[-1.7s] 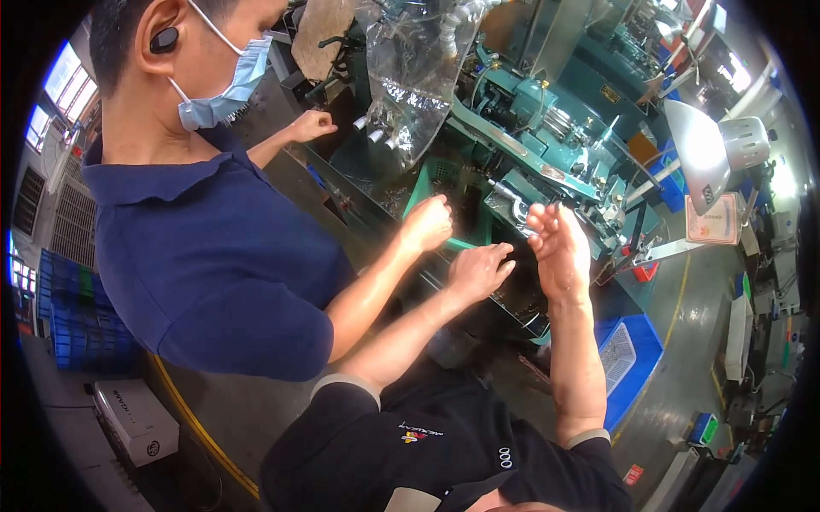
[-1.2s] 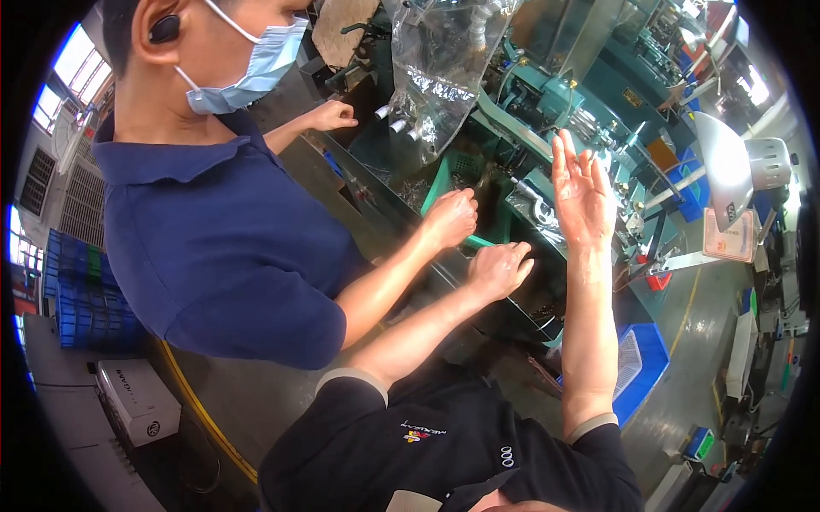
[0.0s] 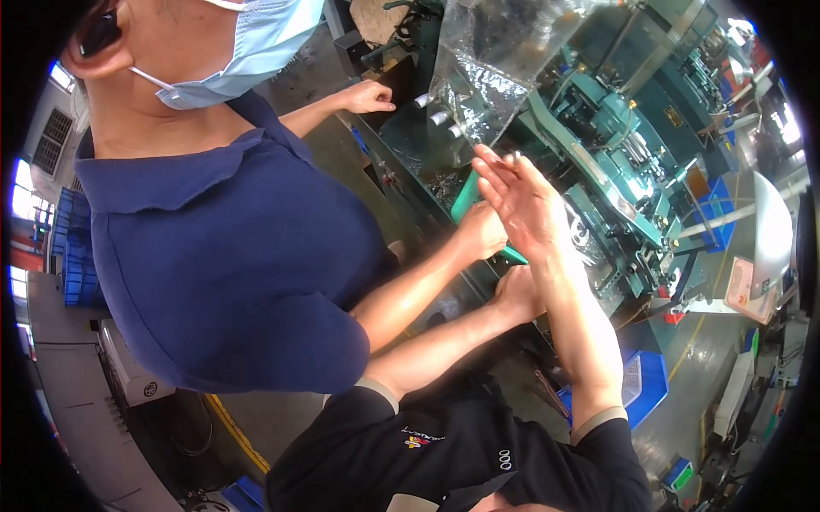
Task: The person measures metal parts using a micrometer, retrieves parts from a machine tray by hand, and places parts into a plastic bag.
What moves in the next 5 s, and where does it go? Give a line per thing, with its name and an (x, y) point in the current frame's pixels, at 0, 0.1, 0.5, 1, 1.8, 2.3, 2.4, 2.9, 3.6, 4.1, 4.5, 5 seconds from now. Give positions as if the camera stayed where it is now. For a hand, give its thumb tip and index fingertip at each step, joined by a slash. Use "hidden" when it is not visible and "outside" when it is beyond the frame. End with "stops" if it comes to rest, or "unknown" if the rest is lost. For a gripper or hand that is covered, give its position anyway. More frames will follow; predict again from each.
small metal part: (515, 156) (484, 139) (440, 98) (503, 141) (522, 216) (520, 240) (527, 248) (554, 276) (575, 299) (573, 316) stops
left hand: (555, 281)/(549, 277) (562, 270)/(554, 273) (558, 285)/(553, 276) (552, 288)/(547, 288) (556, 282)/(553, 254) (559, 281)/(556, 266) (549, 286)/(544, 279) (555, 285)/(552, 271) stops
right hand: (517, 156)/(500, 161) (491, 138)/(473, 143) (446, 96)/(430, 104) (510, 141)/(496, 148) (531, 216)/(514, 221) (532, 241)/(510, 246) (536, 228)/(518, 235) (627, 236)/(614, 231) (578, 301)/(571, 300) (576, 319)/(572, 316) stops

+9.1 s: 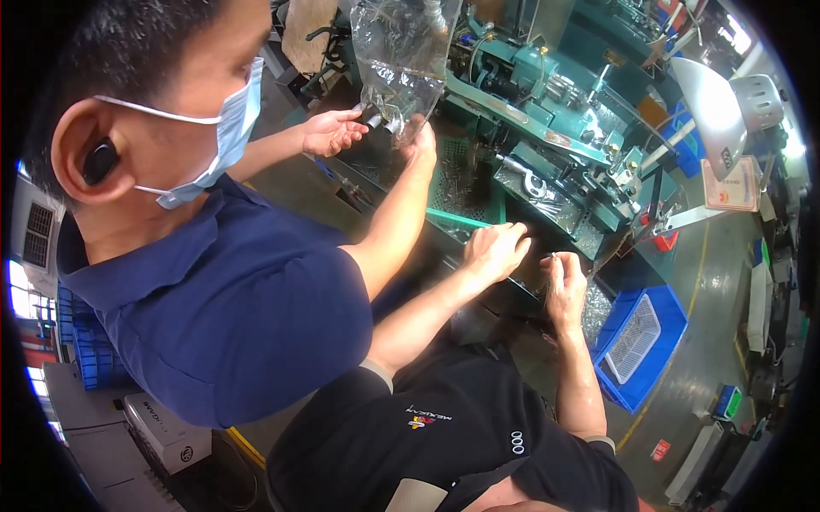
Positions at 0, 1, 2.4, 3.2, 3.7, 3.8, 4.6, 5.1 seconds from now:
left hand: (528, 240)/(522, 231) (528, 240)/(520, 232) (528, 240)/(522, 232) (528, 240)/(521, 231) (536, 261)/(537, 247) (539, 262)/(539, 250) (537, 258)/(530, 255) (538, 259)/(530, 255)
right hand: (555, 258)/(551, 260) (555, 258)/(552, 259) (555, 258)/(551, 258) (553, 257)/(551, 259) (540, 261)/(545, 257) stops

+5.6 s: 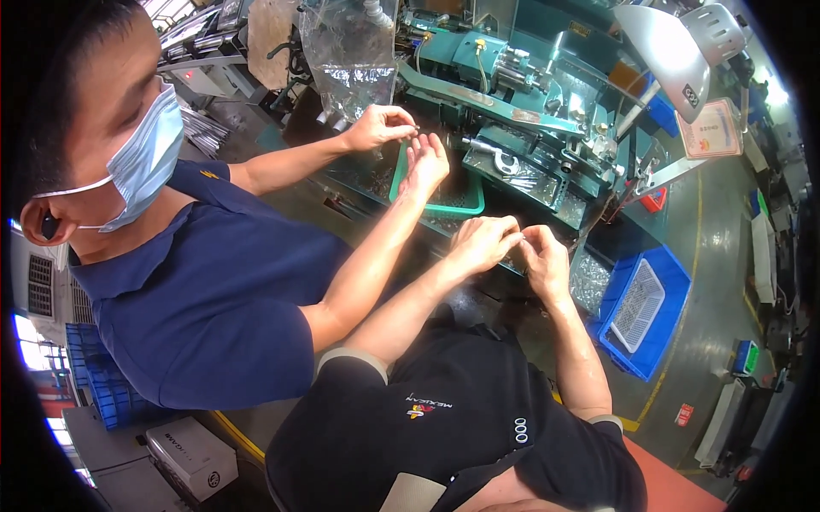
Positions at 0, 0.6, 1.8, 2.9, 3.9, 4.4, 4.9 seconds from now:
left hand: (519, 236)/(513, 232) (517, 236)/(511, 233) (499, 235)/(494, 231) (520, 237)/(515, 233) (529, 238)/(523, 233) (524, 235)/(516, 232) (522, 232)/(515, 230)

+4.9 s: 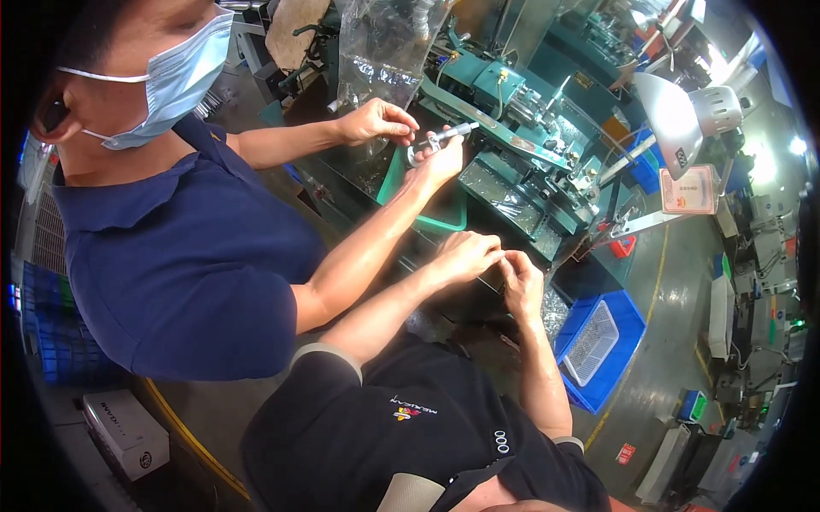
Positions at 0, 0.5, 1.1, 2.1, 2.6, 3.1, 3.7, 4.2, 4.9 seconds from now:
small metal part: (502, 253) (503, 254) (503, 253) (507, 258) (512, 257) hidden hidden hidden (379, 97)
left hand: (501, 254)/(493, 252) (500, 254)/(493, 253) (502, 254)/(495, 252) (436, 142)/(399, 120) (495, 233)/(492, 204) (497, 248)/(491, 234) (502, 253)/(496, 236) (498, 257)/(493, 237) (500, 259)/(496, 258)
right hand: (502, 259)/(505, 254) (501, 260)/(505, 255) (502, 258)/(506, 254) (507, 261)/(508, 260) (512, 258)/(512, 256) (389, 134)/(392, 126) (344, 133)/(349, 127) (374, 133)/(375, 123) (383, 92)/(373, 100)

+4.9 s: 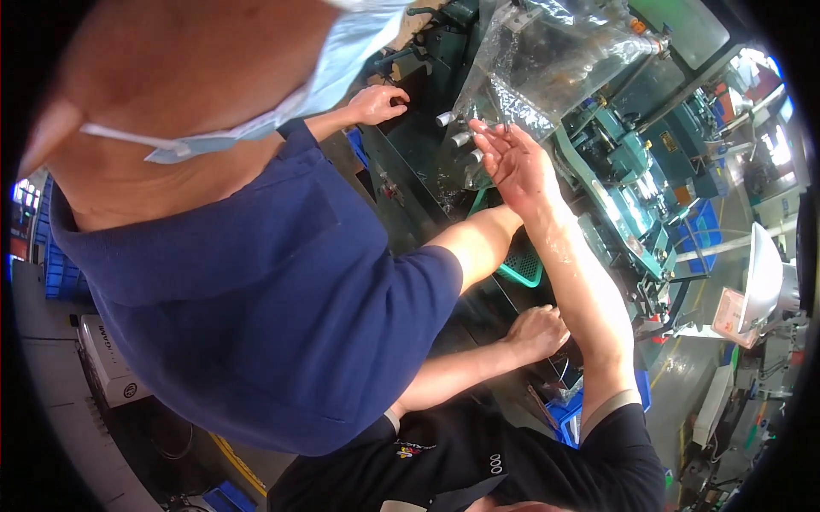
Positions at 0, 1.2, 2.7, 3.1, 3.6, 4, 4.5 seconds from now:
small metal part: (505, 127) hidden (584, 342) stops
left hand: (565, 329)/(560, 325) (565, 324)/(558, 314) (592, 294)/(584, 279) (581, 296)/(569, 286) (562, 305)/(551, 298) stops
right hand: (510, 122)/(498, 128) (556, 134)/(538, 140) (585, 342)/(578, 341) stops

